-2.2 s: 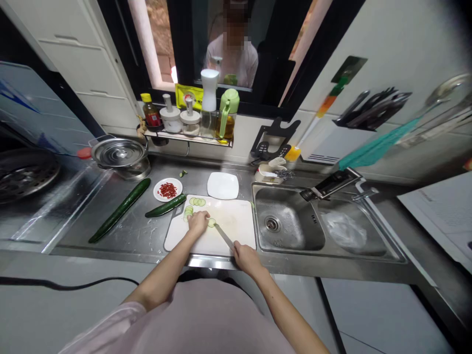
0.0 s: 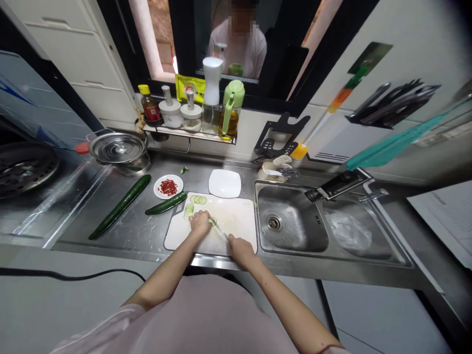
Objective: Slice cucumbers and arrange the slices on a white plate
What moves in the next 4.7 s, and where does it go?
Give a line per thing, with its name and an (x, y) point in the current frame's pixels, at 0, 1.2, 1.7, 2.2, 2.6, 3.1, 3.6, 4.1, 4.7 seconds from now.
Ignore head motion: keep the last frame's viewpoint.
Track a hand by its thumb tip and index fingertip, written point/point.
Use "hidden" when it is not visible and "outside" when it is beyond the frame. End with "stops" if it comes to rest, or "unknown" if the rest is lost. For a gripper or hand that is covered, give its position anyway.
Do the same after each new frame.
kitchen knife with black handle: (223, 234) (224, 236) (225, 235) (234, 237) (233, 236) (230, 235) (229, 235) (228, 235) (237, 233)
round cucumber slice: (212, 221) (212, 221) (212, 221) (213, 223) (211, 224) (191, 218) (189, 217) hidden hidden
left hand: (210, 223)/(209, 218) (208, 222)/(211, 217) (209, 221)/(210, 217) (207, 221)/(210, 220) (208, 223)/(208, 223) (188, 217)/(188, 218) (185, 217)/(183, 216) (189, 212)/(188, 209) (201, 201)/(202, 199)
right hand: (235, 246)/(231, 242) (236, 247)/(232, 244) (235, 245)/(232, 244) (240, 248)/(240, 249) (239, 247)/(239, 247) (237, 244)/(236, 246) (235, 244)/(234, 245) (235, 244)/(235, 246) (243, 245)/(243, 247)

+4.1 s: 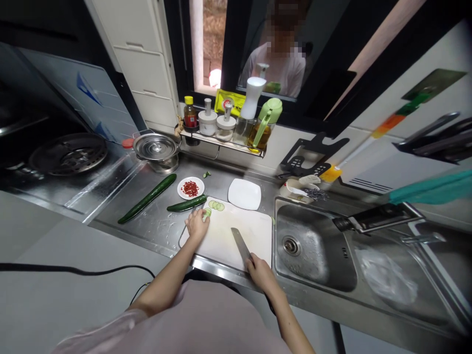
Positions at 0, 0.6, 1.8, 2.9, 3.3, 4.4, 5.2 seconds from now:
round cucumber slice: (221, 207) (221, 208) (227, 232) stops
left hand: (207, 217)/(206, 213) (219, 208)/(220, 206) (222, 225)/(225, 225) stops
right hand: (248, 259)/(247, 261) (256, 262)/(255, 264) (246, 262)/(246, 262) (246, 263)/(242, 259) (245, 262)/(241, 257) (249, 270)/(244, 263) (246, 264)/(242, 258)

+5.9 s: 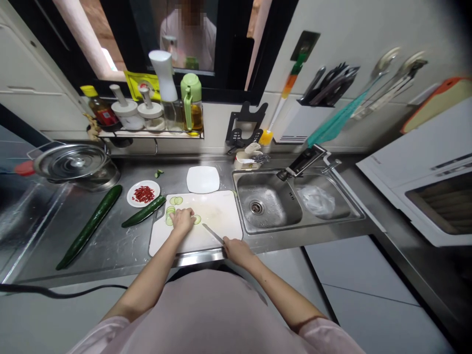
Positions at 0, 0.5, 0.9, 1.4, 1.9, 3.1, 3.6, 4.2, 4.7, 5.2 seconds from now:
kitchen knife with black handle: (215, 235) (224, 229) (219, 224) (216, 221) (217, 220) (220, 223) (217, 225) (213, 224) stops
round cucumber slice: (197, 219) (198, 219) (180, 224) (172, 223) hidden hidden hidden hidden hidden hidden
round cucumber slice: (178, 201) (178, 201) (178, 201) (178, 201) (178, 201) (181, 199) (201, 216) stops
left hand: (194, 217)/(193, 216) (193, 218)/(195, 218) (179, 223)/(177, 223) (168, 223)/(169, 222) (174, 212)/(174, 206) (177, 197)/(178, 196) (196, 213)/(199, 213) (194, 211)/(195, 211) stops
right hand: (226, 246)/(226, 245) (231, 239)/(231, 240) (227, 233)/(226, 231) (223, 230)/(222, 228) (225, 229)/(223, 226) (228, 233)/(227, 231) (226, 232)/(225, 233) (221, 230)/(222, 232) stops

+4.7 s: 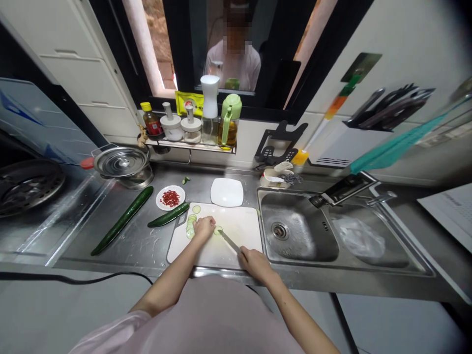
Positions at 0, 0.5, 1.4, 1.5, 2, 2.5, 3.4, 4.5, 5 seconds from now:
round cucumber slice: (218, 230) (218, 230) (218, 230) (218, 230) (218, 230) (218, 230) (218, 230) (199, 235) (190, 237)
left hand: (213, 226)/(214, 224) (213, 226)/(214, 224) (211, 226)/(214, 224) (212, 226)/(214, 224) (212, 226)/(214, 224) (212, 226)/(213, 224) (212, 226)/(214, 225) (195, 235)/(196, 232) (186, 237)/(186, 233)
right hand: (241, 254)/(242, 256) (241, 255)/(241, 256) (242, 258)/(239, 256) (241, 257)/(238, 255) (241, 256)/(236, 252) (241, 256)/(236, 252) (246, 263)/(243, 261) (242, 252)/(241, 250) (240, 250)/(240, 248)

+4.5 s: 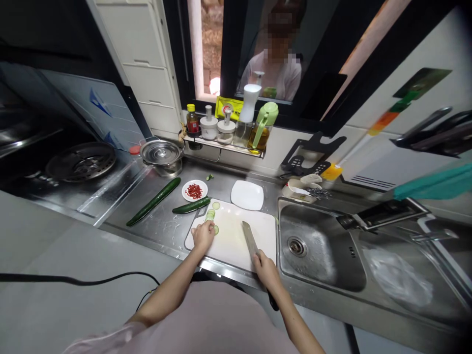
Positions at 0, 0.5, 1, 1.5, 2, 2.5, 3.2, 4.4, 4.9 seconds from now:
kitchen knife with black handle: (251, 242) (249, 241) (252, 241) (256, 246) (255, 244) (249, 245) (247, 243) (243, 238) (242, 236)
round cucumber slice: (216, 206) (216, 206) (216, 206) (223, 210) (230, 214) (233, 225) stops
left hand: (213, 229)/(214, 226) (204, 228)/(204, 225) (215, 213)/(213, 205) (216, 205)/(218, 203) (227, 210)/(228, 208) (228, 219)/(230, 219) stops
right hand: (255, 255)/(254, 254) (254, 253)/(253, 251) (256, 255)/(255, 253) (261, 261)/(259, 261) (260, 259)/(258, 260) (257, 257)/(256, 259) (256, 258)/(253, 256) (253, 251)/(248, 247) (252, 250)/(248, 247)

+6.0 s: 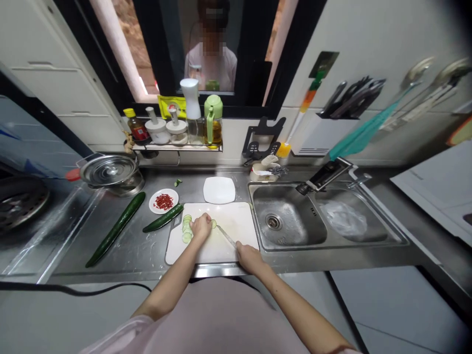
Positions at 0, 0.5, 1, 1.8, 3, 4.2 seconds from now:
kitchen knife with black handle: (229, 239) (223, 239) (223, 240) (255, 228) (250, 217) (250, 217)
white square plate: (219, 190) (219, 190) (219, 190) (219, 190) (221, 190) (217, 225)
round cucumber slice: (213, 224) (191, 238) (185, 239) hidden hidden hidden
left hand: (209, 222)/(211, 221) (187, 238)/(187, 236) (180, 240)/(180, 235) (201, 233)/(200, 230) (207, 197)/(205, 194) (197, 237)/(197, 230)
right hand: (241, 251)/(239, 249) (239, 248)/(238, 249) (237, 248)/(237, 249) (252, 228)/(255, 227) (236, 192)/(237, 191) (238, 229)/(235, 225)

